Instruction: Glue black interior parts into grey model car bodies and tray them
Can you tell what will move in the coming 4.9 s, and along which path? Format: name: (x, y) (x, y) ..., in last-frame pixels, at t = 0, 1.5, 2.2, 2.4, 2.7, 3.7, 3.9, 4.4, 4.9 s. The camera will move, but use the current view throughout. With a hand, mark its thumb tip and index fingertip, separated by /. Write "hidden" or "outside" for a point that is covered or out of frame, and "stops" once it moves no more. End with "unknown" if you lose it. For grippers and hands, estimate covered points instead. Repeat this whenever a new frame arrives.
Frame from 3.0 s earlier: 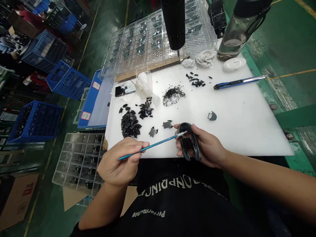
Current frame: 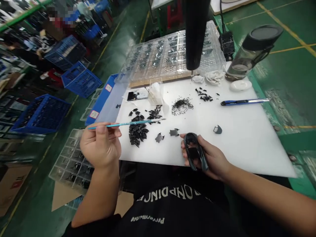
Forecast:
blue glue brush: (126, 124) (162, 146) (134, 97) (133, 98) stops
grey model car body: (195, 151) (195, 152) (197, 152) (196, 151) (197, 151) (193, 163) (194, 160) (195, 153) (194, 153)
small grey car hood panel: (218, 130) (218, 130) (218, 130) (218, 130) (218, 130) (218, 130) (213, 127) (196, 119) (193, 139)
left hand: (105, 125)/(109, 125) (147, 147)/(147, 144) (120, 98)/(120, 100) (119, 102)/(120, 103) (114, 112)/(113, 111) (202, 128)/(209, 125) (214, 130)/(222, 136) (196, 118)/(194, 116) (194, 137)/(193, 139)
right hand: (196, 134)/(182, 136) (195, 135)/(183, 137) (196, 135)/(183, 136) (196, 134)/(183, 135) (199, 132)/(183, 134) (190, 144)/(175, 149) (190, 141)/(176, 148) (196, 133)/(181, 138) (196, 132)/(182, 149)

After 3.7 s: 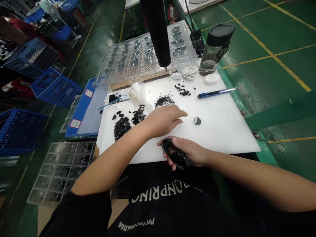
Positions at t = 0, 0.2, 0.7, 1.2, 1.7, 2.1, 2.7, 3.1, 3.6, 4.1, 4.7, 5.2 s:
grey model car body: (175, 154) (176, 151) (177, 145) (177, 145) (178, 146) (177, 145) (178, 146) (178, 143) stops
small grey car hood panel: (197, 121) (192, 119) (172, 112) (172, 132) (173, 133) (173, 132) (173, 134) (173, 130) stops
left hand: (181, 120)/(187, 116) (194, 121)/(201, 125) (172, 111)/(171, 110) (173, 130)/(173, 131) (173, 130)/(173, 131) (172, 130)/(173, 128) (175, 128)/(174, 130) (139, 124)/(143, 126) (150, 150)/(153, 148) (153, 150)/(154, 150) (139, 137)/(140, 135) (143, 121)/(143, 123)
right hand: (170, 137)/(159, 145) (171, 134)/(160, 143) (177, 126)/(163, 133) (177, 125)/(165, 143) (176, 125)/(165, 143) (177, 125)/(165, 144) (178, 124)/(166, 145) (178, 124)/(164, 131) stops

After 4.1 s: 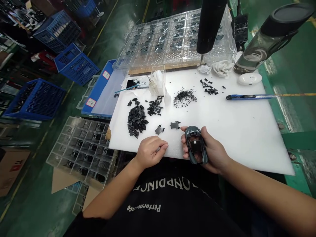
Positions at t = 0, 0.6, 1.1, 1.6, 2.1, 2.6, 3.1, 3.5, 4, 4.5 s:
grey model car body: (196, 145) (195, 145) (195, 145) (195, 145) (196, 146) (195, 146) (196, 152) (188, 137) (189, 140) (186, 140)
small grey car hood panel: (193, 130) (192, 130) (192, 131) (192, 130) (193, 130) (193, 130) (187, 137) hidden hidden hidden
small black interior part: hidden hidden hidden (166, 124) (189, 137) hidden hidden hidden hidden hidden
left hand: (166, 146)/(167, 146) (154, 129)/(155, 127) (158, 113)/(158, 115) (167, 126)/(167, 122) (185, 138)/(191, 137) (187, 138)/(197, 138) (184, 147)/(201, 129) (179, 142)/(186, 119) (180, 142)/(184, 122) (180, 125)/(178, 128)
right hand: (200, 125)/(182, 128) (199, 125)/(182, 127) (199, 125)/(182, 129) (199, 125)/(182, 128) (198, 125)/(183, 137) (197, 125)/(182, 137) (197, 125)/(176, 139) (192, 140)/(189, 126) (184, 147)/(181, 134) (188, 127)/(178, 129)

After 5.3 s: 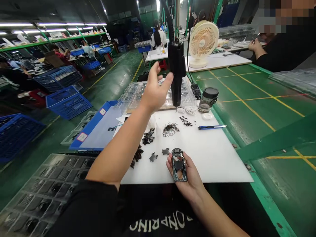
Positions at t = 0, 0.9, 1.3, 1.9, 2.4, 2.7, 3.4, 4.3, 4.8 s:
black hanging electric screwdriver: (177, 71) (167, 115) (169, 114) (172, 117) (172, 116) (152, 102) (164, 110) (168, 105) (167, 101)
left hand: (173, 74)/(166, 64) (177, 124)/(181, 118) (178, 127)/(183, 120) (195, 134)/(186, 126) (196, 134)/(188, 128) (174, 117)/(171, 107) (177, 116)/(172, 109) (181, 120)/(181, 112) (182, 115)/(183, 108)
right hand: (181, 153)/(176, 153) (182, 151)/(177, 151) (182, 152)/(178, 151) (181, 152)/(179, 153) (181, 151)/(179, 152) (187, 152)/(182, 156) (171, 163)/(174, 159) (181, 148)/(180, 150) (179, 154)/(180, 145)

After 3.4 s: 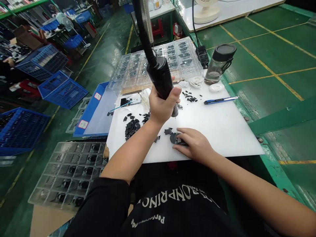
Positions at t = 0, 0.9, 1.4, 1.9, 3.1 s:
grey model car body: (180, 140) (183, 140) (183, 140) (184, 138) (190, 148)
black hanging electric screwdriver: (162, 82) (165, 71) (164, 65) (170, 59) (177, 48)
left hand: (179, 86)/(172, 79) (187, 86)/(186, 78) (189, 75)/(188, 70) (125, 80)/(164, 77) (180, 137)/(180, 133)
right hand: (175, 143)/(178, 139) (185, 126)/(184, 129) (183, 133)/(184, 123) (181, 143)/(180, 133) (190, 135)/(181, 149)

